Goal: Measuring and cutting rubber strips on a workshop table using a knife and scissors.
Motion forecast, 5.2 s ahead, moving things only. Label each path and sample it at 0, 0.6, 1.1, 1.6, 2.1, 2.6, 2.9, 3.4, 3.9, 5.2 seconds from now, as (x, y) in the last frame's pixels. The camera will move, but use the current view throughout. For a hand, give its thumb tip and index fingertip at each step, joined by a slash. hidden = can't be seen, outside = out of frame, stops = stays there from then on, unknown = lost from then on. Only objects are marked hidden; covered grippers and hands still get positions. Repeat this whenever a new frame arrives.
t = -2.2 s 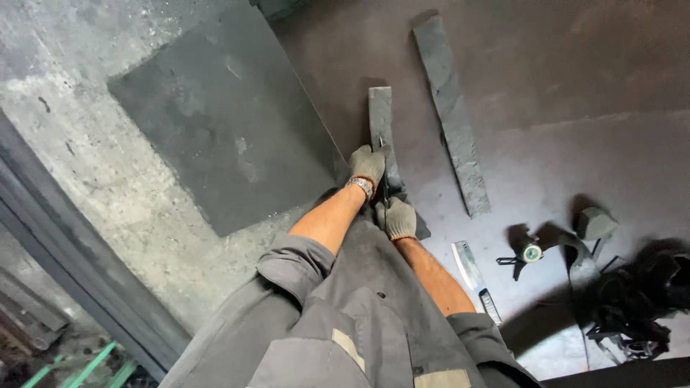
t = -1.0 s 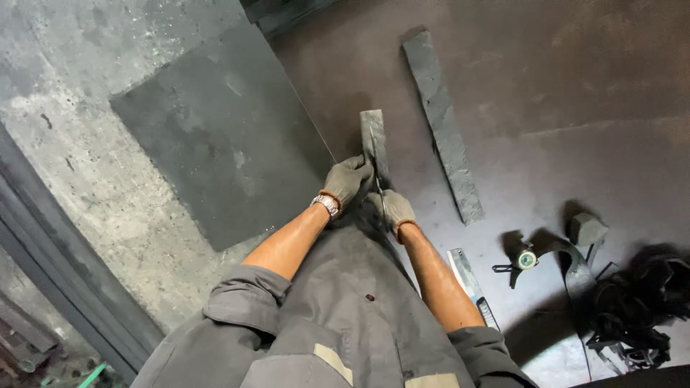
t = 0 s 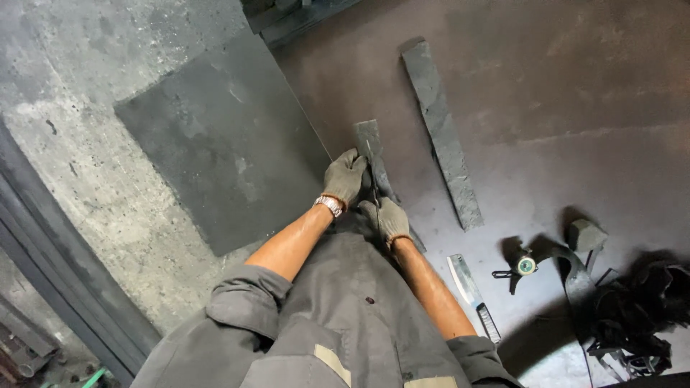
dark metal scissors: (375, 192) (379, 193) (379, 185) (379, 190) (378, 180) (378, 178) (378, 178) (378, 172) (383, 161) (389, 178)
long gray rubber strip: (373, 165) (368, 165) (364, 164) (363, 167) (360, 166) (359, 171) (356, 173) (354, 172) (359, 166) (474, 8)
left hand: (362, 158)/(359, 151) (368, 154)/(367, 147) (367, 155)/(368, 152) (364, 148)/(354, 132) (364, 148)/(353, 133) (363, 147)/(356, 134) (363, 145)/(355, 131) (363, 150)/(363, 137) (367, 139)/(365, 131) (380, 52)/(385, 58)
right hand: (361, 203)/(375, 205) (369, 203)/(378, 206) (367, 194)/(380, 196) (367, 195)/(381, 191) (368, 192)/(380, 194) (364, 191)/(379, 190) (367, 192)/(378, 192) (365, 186)/(380, 189) (373, 177)/(383, 174) (380, 190)/(386, 202)

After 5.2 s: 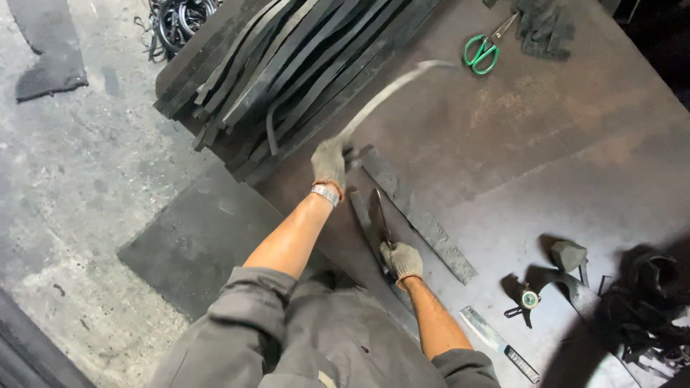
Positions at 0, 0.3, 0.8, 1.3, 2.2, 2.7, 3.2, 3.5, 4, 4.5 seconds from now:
dark metal scissors: (386, 232) (401, 245) (402, 325) (378, 327) (364, 281) (357, 281) (386, 321) (381, 304) (376, 286) (372, 285)
long gray rubber strip: (377, 100) (369, 122) (391, 149) stops
medium gray rubber strip: (369, 232) (369, 232) (389, 237) (371, 245) (351, 245) (340, 204) (345, 195) stops
left hand: (340, 138)/(345, 141) (322, 174)/(318, 173) (394, 263)/(410, 253) (387, 270)/(390, 260) (374, 262)/(360, 256) (367, 238)/(364, 234) (381, 272)/(386, 264) (384, 281)/(382, 272) (377, 269)/(374, 266) (375, 264)/(370, 260)
right hand: (381, 245)/(391, 254) (389, 255)/(400, 268) (385, 335)/(378, 344) (365, 339)/(372, 346) (356, 296)/(362, 303) (350, 297)/(354, 306) (375, 336)/(382, 337) (367, 316)/(374, 323) (364, 299)/(371, 308) (368, 297)/(371, 308)

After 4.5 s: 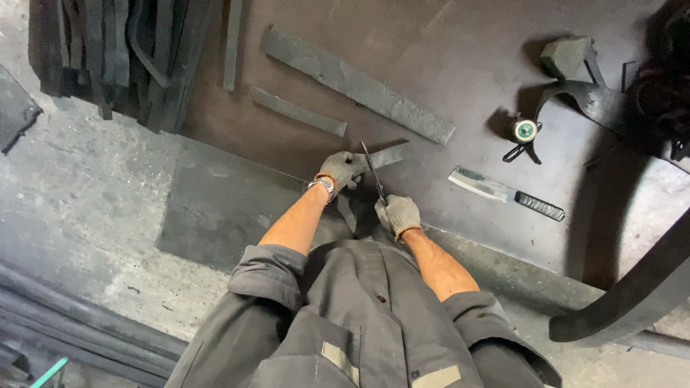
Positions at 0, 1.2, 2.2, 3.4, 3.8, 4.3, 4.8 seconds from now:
dark metal scissors: (378, 185) (403, 212) (394, 202) (386, 191) (384, 192) (387, 184) (386, 183)
short gray rubber piece: (384, 157) (413, 161) (372, 159) (377, 149) (378, 148) (377, 146) (375, 141)
left hand: (366, 165)/(362, 164) (392, 162)/(387, 140) (365, 161)/(364, 159) (377, 157)/(375, 155) (376, 157)/(373, 145) (376, 158)/(370, 145) (373, 151)/(366, 140)
right hand: (378, 200)/(388, 208) (403, 232)/(406, 233) (387, 222)/(403, 224) (376, 205)/(385, 207) (376, 205)/(385, 208) (377, 199)/(391, 203) (383, 197)/(391, 202)

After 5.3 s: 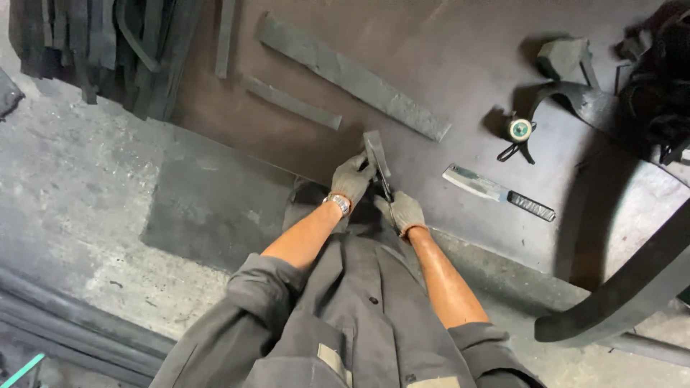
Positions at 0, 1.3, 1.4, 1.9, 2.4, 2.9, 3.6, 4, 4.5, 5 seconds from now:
dark metal scissors: (386, 188) (382, 173) (383, 172) (380, 170) (378, 165) (377, 165) (379, 163) (386, 165) (419, 208) (431, 200)
short gray rubber piece: (376, 154) (375, 151) (375, 149) (373, 153) (371, 152) (367, 155) (365, 157) (359, 163) (380, 129) (393, 138)
left hand: (373, 163)/(368, 149) (368, 149)/(359, 134) (367, 149)/(360, 133) (366, 154)/(359, 142) (364, 153)/(357, 138) (361, 154)/(361, 152) (360, 150)/(359, 140) (354, 149)/(355, 144) (381, 141)/(381, 129) (376, 143)/(395, 124)
right hand: (375, 196)/(391, 200) (380, 189)/(391, 189) (380, 189)/(392, 189) (374, 185)/(392, 186) (379, 181)/(394, 183) (374, 185)/(393, 188) (379, 179)/(392, 182) (385, 181)/(404, 188) (414, 220)/(420, 228) (416, 220)/(419, 231)

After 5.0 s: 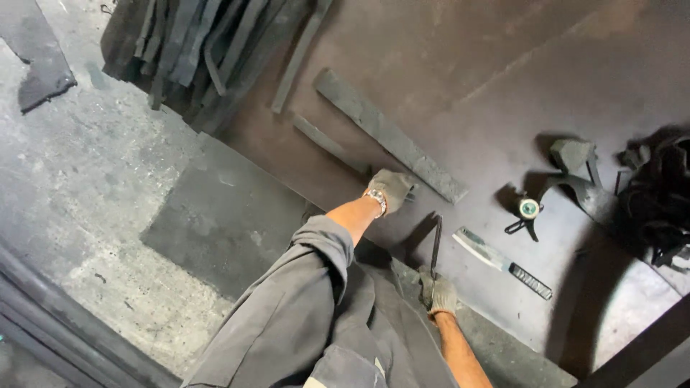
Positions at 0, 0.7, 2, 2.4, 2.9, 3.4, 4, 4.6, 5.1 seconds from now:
dark metal scissors: (436, 257) (454, 256) (407, 226) (398, 237) (398, 236) (397, 231) (395, 227) stops
medium gray rubber strip: (331, 145) (331, 145) (358, 194) (371, 178) (368, 174) (361, 167) (362, 171) (358, 173) (356, 176)
short gray rubber piece: (408, 194) (323, 50) (307, 60) hidden hidden hidden hidden hidden hidden
left hand: (396, 196)/(414, 183) (326, 68)/(304, 41) (360, 215)/(360, 209) (384, 208)/(382, 196) (383, 207)/(382, 196) (379, 204)/(378, 193) (381, 207)/(379, 196) (377, 197)/(365, 181) (376, 200)/(363, 184)
right hand: (420, 273)/(421, 285) (417, 259)/(422, 275) (395, 241)/(410, 256) (390, 249)/(402, 263) (388, 243)/(404, 251) (394, 246)/(403, 251) (390, 239)/(403, 243) stops

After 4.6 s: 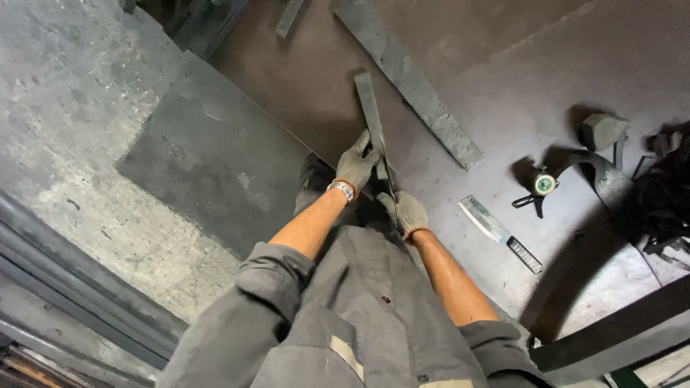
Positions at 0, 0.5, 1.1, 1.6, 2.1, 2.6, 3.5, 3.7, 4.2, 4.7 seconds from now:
medium gray rubber strip: (373, 124) (371, 128) (373, 126) (379, 134) (379, 137) (383, 143) (381, 151) (382, 152) (380, 164) (382, 157)
left hand: (378, 152)/(366, 131) (376, 156)/(363, 134) (375, 152)/(367, 134) (378, 160)/(370, 140) (379, 152)/(376, 143) (384, 153)/(380, 144) (381, 157)/(374, 138) (382, 149)/(373, 135) (379, 152)/(371, 130) (381, 147)/(370, 126)
right hand: (378, 195)/(394, 204) (382, 198)/(392, 202) (376, 200)/(393, 205) (382, 198)/(393, 203) (382, 197)/(395, 201) (389, 194)/(393, 197) (391, 201)/(393, 199) (386, 195)/(391, 200) stops

